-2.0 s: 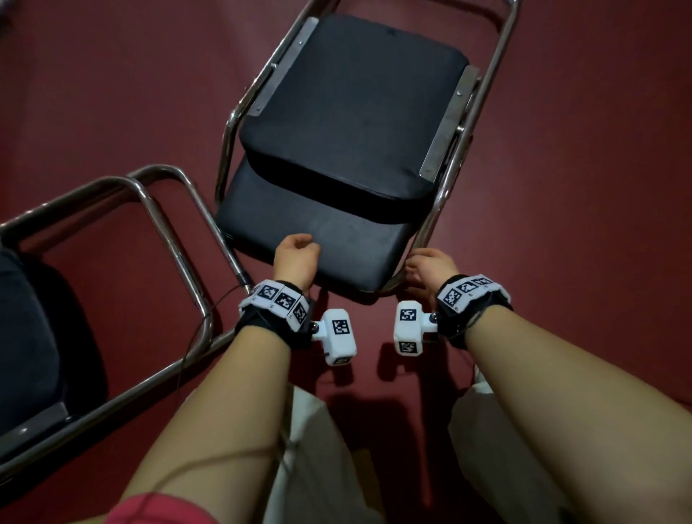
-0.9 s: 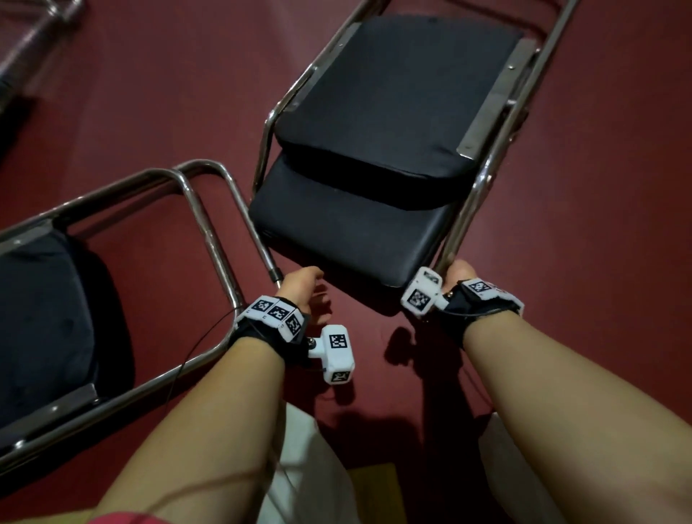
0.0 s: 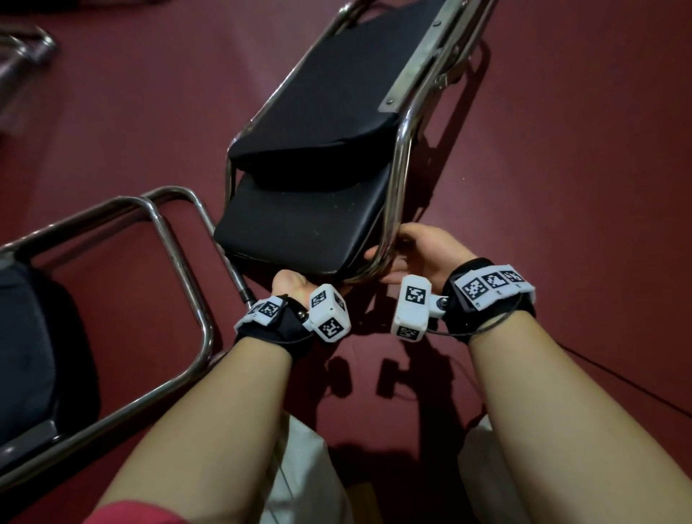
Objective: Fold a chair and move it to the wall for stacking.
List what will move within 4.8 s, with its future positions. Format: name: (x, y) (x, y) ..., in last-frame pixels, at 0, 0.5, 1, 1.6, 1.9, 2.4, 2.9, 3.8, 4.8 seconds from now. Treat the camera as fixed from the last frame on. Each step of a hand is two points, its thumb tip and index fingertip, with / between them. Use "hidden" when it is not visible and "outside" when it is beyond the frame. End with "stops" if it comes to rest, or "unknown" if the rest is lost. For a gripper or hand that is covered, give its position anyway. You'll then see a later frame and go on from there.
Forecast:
black padded folding chair with chrome frame: (337, 113) (326, 112) (306, 114) (300, 61) outside hidden hidden hidden hidden
right hand: (394, 230)/(377, 236) (412, 150)/(398, 164) (402, 160)/(444, 130) (439, 117)/(460, 82) outside outside unknown

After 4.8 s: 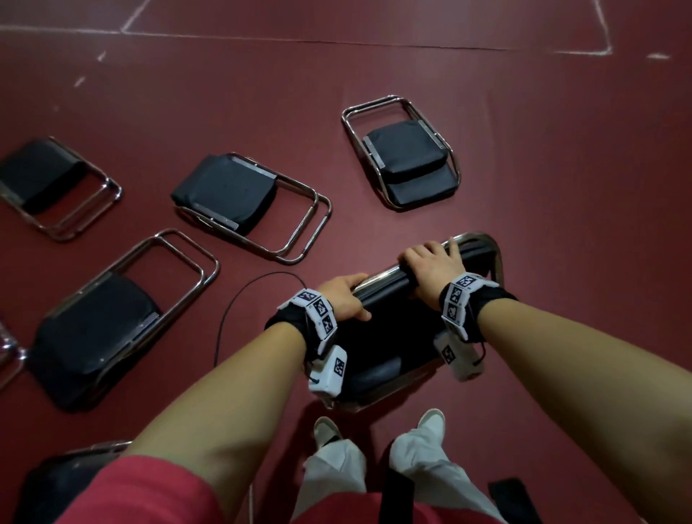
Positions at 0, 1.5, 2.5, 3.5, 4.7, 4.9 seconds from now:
black padded folding chair with chrome frame: (398, 330) (389, 313) (380, 381) outside hidden hidden
left hand: (370, 318)/(376, 287) (304, 304)/(284, 311) (292, 335)/(284, 330) outside unknown
right hand: (405, 292)/(403, 262) (441, 244)/(455, 224) (470, 370)/(505, 338) unknown

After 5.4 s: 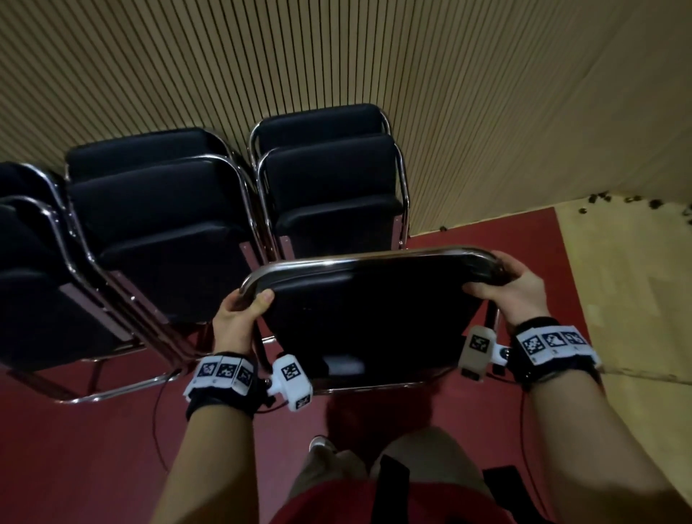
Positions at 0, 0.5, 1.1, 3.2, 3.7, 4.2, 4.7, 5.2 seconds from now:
black padded folding chair with chrome frame: (368, 324) (373, 283) (371, 266) (349, 254) (346, 247) (356, 258) stops
left hand: (271, 292)/(250, 288) (299, 239)/(282, 241) (307, 225)/(289, 231) (305, 242)/(301, 252) (330, 234)/(331, 240) (347, 163)/(348, 165) (414, 71)/(415, 67) outside
right hand: (464, 287)/(488, 257) (447, 221)/(459, 201) (431, 204)/(441, 189) (394, 221)/(404, 231) (387, 223)/(387, 230) (408, 161)/(408, 168) (489, 113)/(491, 118) outside

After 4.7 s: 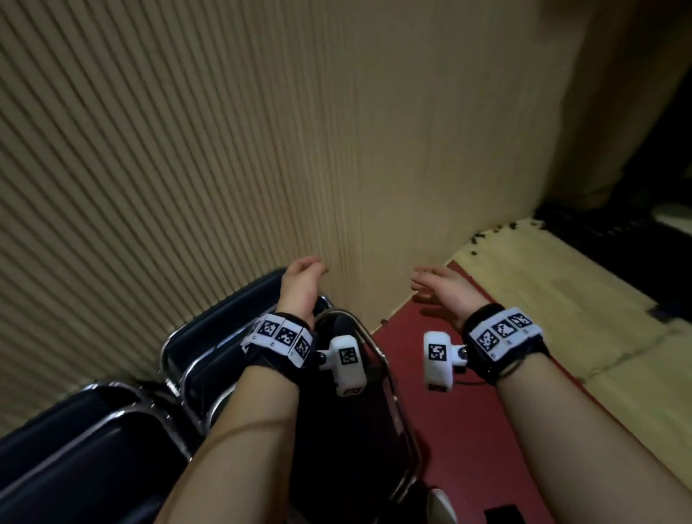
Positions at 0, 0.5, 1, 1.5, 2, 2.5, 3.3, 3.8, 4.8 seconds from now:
left hand: (327, 266)/(324, 259) (664, 317)/(649, 298) unknown
right hand: (409, 274)/(411, 272) outside unknown

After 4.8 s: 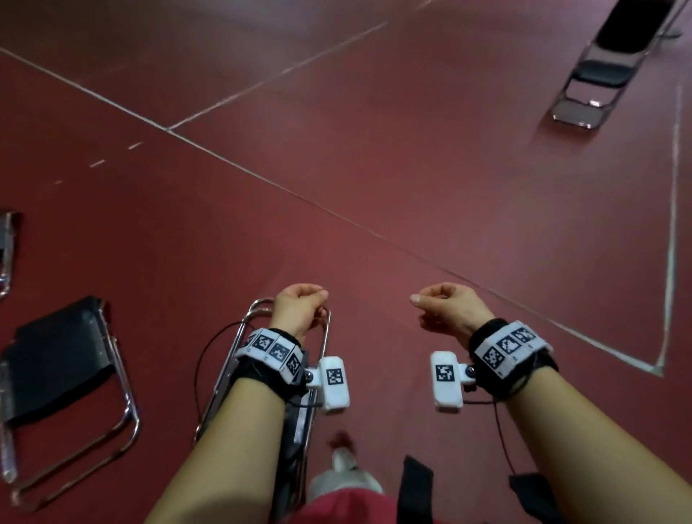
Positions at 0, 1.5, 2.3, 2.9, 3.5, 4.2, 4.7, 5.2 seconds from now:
black padded folding chair with chrome frame: (283, 432) (283, 432) (283, 432) (283, 432) (283, 432) (261, 392) (259, 393) (250, 382)
left hand: (324, 296)/(322, 292) (208, 209)/(206, 205) (286, 250)/(285, 251) (335, 286)/(335, 292) (334, 335)/(333, 338) (330, 334)/(331, 336) (322, 331)/(322, 330) (313, 316)/(312, 317)
right hand: (410, 300)/(421, 298) (241, 156)/(241, 157) (258, 222)/(259, 218) (312, 269)/(309, 272) (326, 328)/(320, 333) (325, 329)/(323, 332) (321, 320)/(316, 325) (300, 300)/(295, 305)

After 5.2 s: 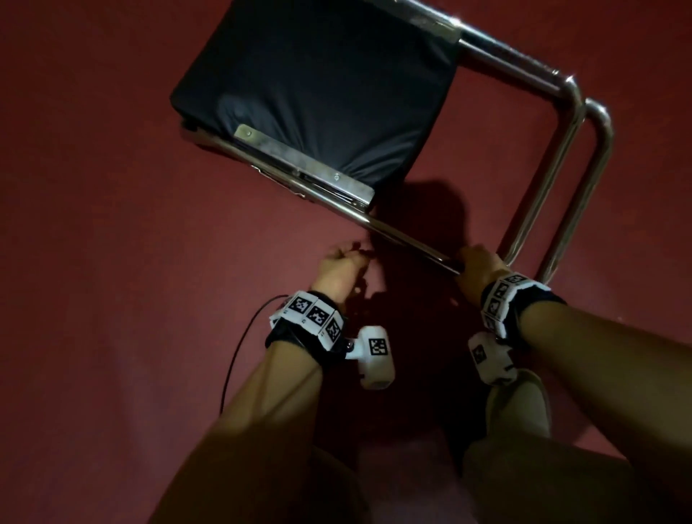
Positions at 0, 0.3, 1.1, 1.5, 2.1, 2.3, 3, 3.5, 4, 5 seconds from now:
black padded folding chair with chrome frame: (368, 113) (365, 104) (363, 118) (363, 118) (363, 118) (345, 145) (332, 121) (339, 84) outside hidden
left hand: (369, 259)/(366, 253) (347, 254)/(351, 237) (18, 82)/(45, 101) (59, 39)/(77, 50) (107, 92)/(117, 95) (102, 97)/(113, 101) (150, 65)/(163, 85) (126, 42)/(131, 68) outside unknown
right hand: (459, 273)/(457, 257) (444, 267)/(445, 258) (143, 146)/(157, 149) (139, 110)/(137, 117) (185, 125)/(196, 144) (195, 124)/(202, 148) (172, 120)/(176, 129) (129, 66)/(137, 75) outside unknown

